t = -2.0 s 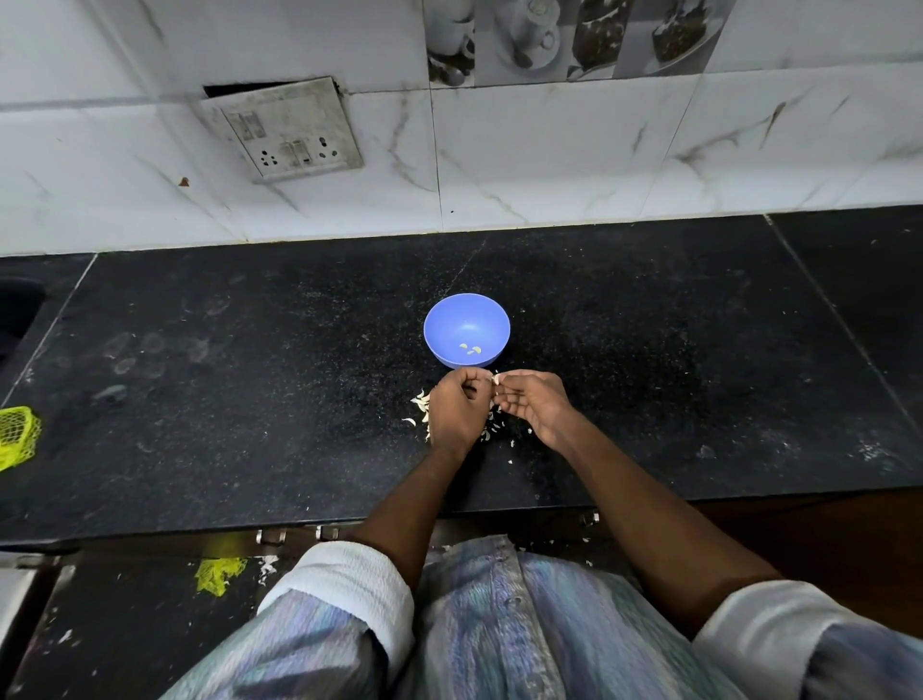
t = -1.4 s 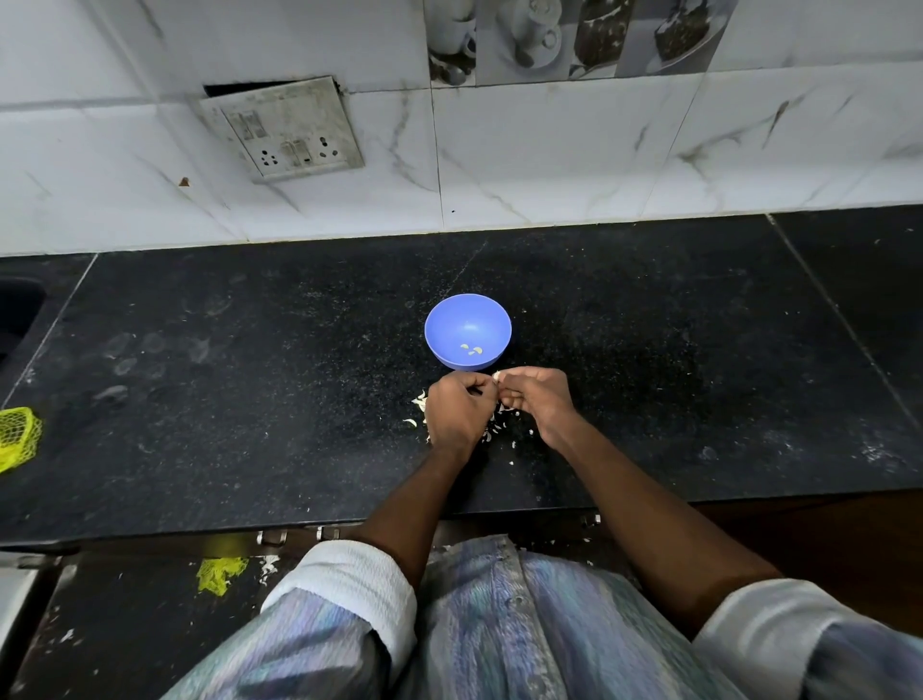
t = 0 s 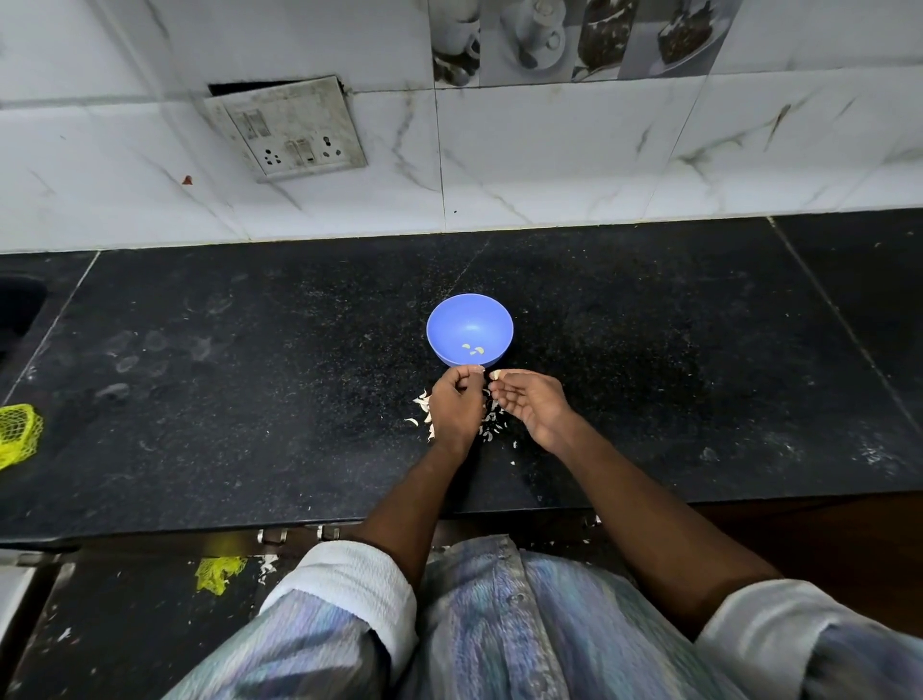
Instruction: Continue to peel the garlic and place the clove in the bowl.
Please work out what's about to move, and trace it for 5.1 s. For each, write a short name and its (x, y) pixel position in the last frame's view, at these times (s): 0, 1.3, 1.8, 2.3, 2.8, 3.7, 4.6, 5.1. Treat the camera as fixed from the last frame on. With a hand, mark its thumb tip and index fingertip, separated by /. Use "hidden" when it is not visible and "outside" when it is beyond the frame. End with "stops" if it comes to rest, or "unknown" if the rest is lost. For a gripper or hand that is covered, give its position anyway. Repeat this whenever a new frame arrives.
left hand: (480, 376)/(487, 382) (495, 390)/(496, 403) (492, 386)/(494, 397) (494, 395)/(492, 400) (485, 384)/(490, 388) (490, 397)/(490, 399) stops

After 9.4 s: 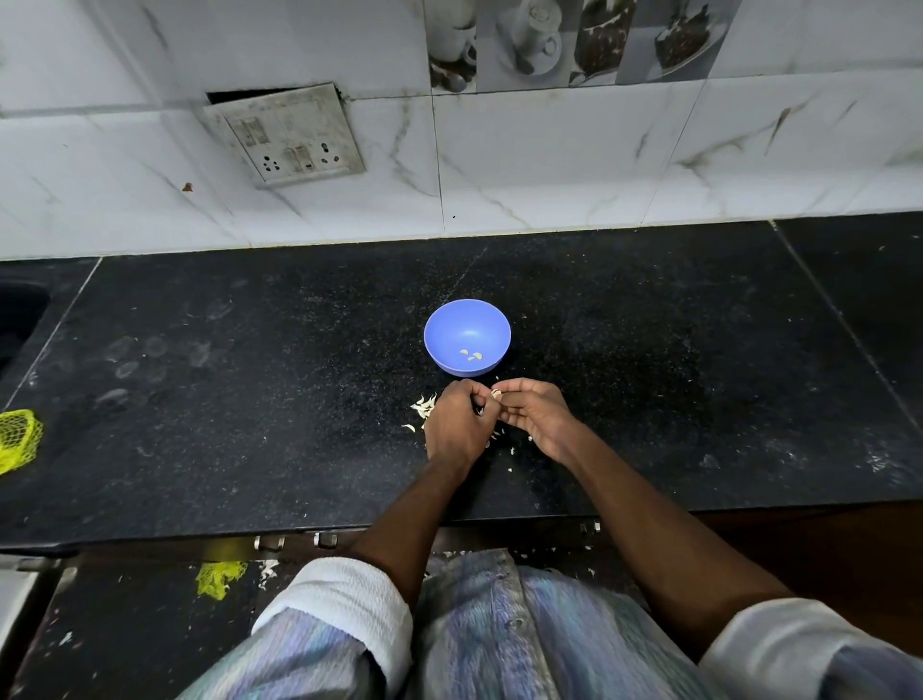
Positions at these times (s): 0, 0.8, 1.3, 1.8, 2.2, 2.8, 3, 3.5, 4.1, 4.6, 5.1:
garlic clove: (496, 394) (498, 395) (496, 390) (496, 389) (496, 384) (497, 395) (499, 386) (502, 382) (505, 381) (486, 342) (476, 356)
left hand: (492, 401)/(488, 401) (477, 391)/(481, 391) (497, 392)/(497, 395) (493, 393)/(495, 399) (492, 387)/(499, 393) (497, 400)/(498, 408) (498, 388)/(498, 398) (484, 392)/(491, 400) (490, 393)/(493, 401) (472, 390)/(477, 399) (407, 414)/(423, 406)
right hand: (497, 402)/(492, 393) (504, 401)/(491, 392) (500, 394)/(493, 388) (502, 395)/(490, 386) (502, 392)/(494, 386) (507, 404)/(489, 398) (501, 390)/(492, 387) (512, 385)/(500, 384) (506, 386)/(503, 377) (487, 346)/(482, 334) (440, 407)/(445, 410)

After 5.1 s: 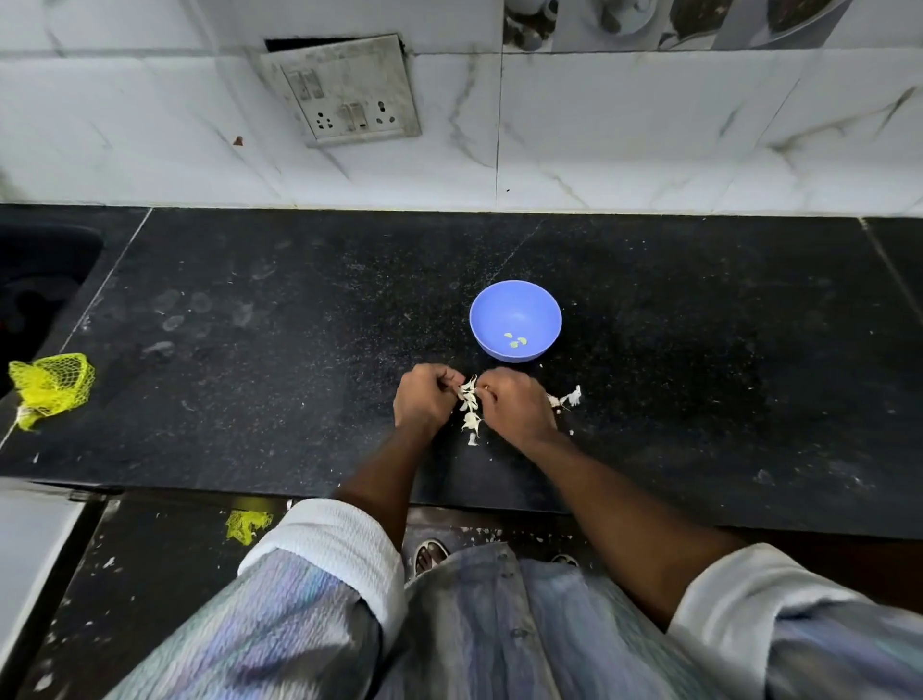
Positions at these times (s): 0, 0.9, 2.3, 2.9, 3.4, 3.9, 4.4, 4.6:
garlic clove: hidden (463, 401) (535, 387) (535, 390) (545, 390) (537, 385) stops
left hand: (445, 395)/(463, 389) (449, 411)/(455, 400) (528, 390)/(535, 395) (530, 395)/(536, 400) (542, 399)/(549, 411) (536, 386)/(541, 392) (530, 392)/(535, 399) (525, 394)/(535, 395)
right hand: (481, 391)/(485, 396) (484, 414)/(464, 402) (539, 396)/(529, 387) (543, 398)/(531, 389) (545, 404)/(532, 393) (537, 390)/(533, 382) (536, 397)/(535, 390) (533, 400)/(530, 391)

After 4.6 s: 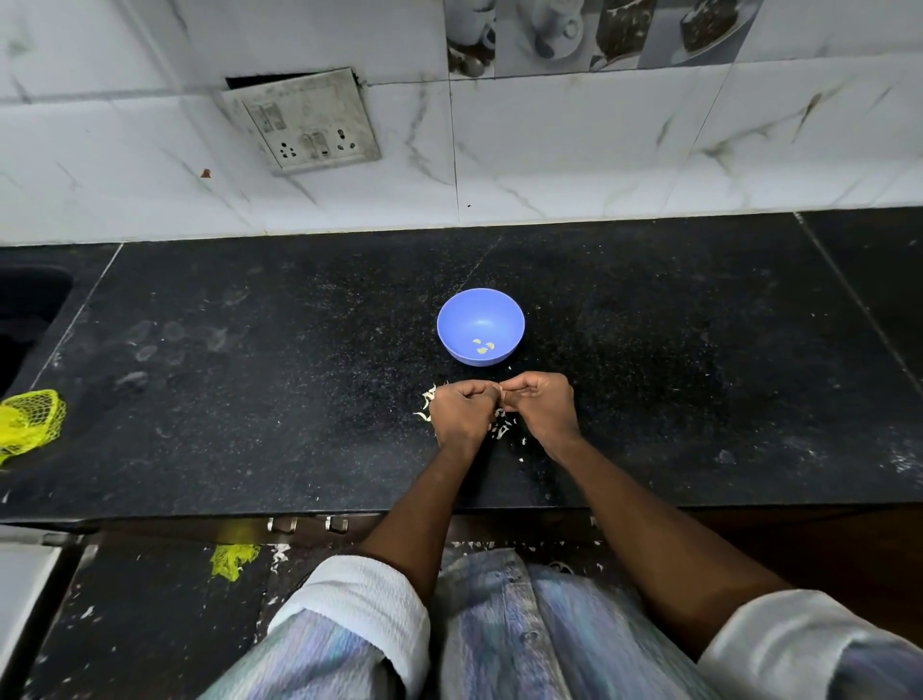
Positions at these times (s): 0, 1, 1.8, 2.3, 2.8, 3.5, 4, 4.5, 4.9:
left hand: (493, 393)/(502, 393) (499, 396)/(501, 396) (511, 401)/(511, 403) (499, 392)/(504, 395) (499, 386)/(502, 388) (496, 382)/(496, 386) (485, 377)/(488, 386) stops
right hand: (501, 398)/(497, 390) (509, 398)/(501, 392) (516, 408)/(504, 400) (508, 392)/(504, 387) (506, 387)/(501, 380) (504, 379)/(499, 380) (515, 379)/(507, 380) (498, 386)/(492, 374) (500, 383)/(493, 373)

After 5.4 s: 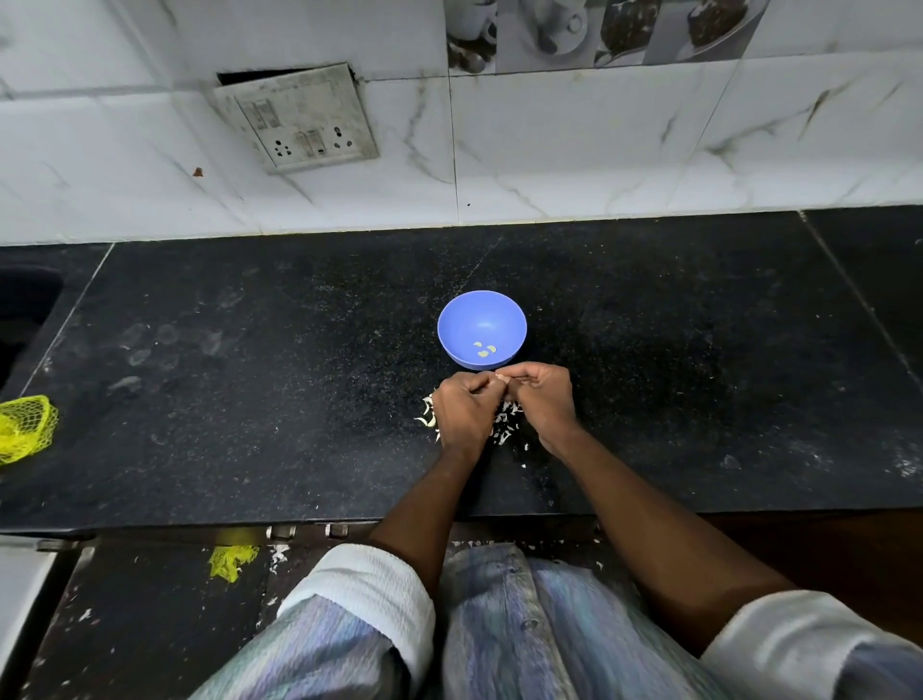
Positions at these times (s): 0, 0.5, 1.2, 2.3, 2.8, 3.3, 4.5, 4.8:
left hand: (492, 382)/(489, 402) (493, 378)/(496, 383) (490, 384)/(495, 382) (497, 383)/(505, 384) (494, 381)/(497, 389) (498, 377)/(497, 381) (497, 377)/(500, 374) (499, 379)/(504, 381)

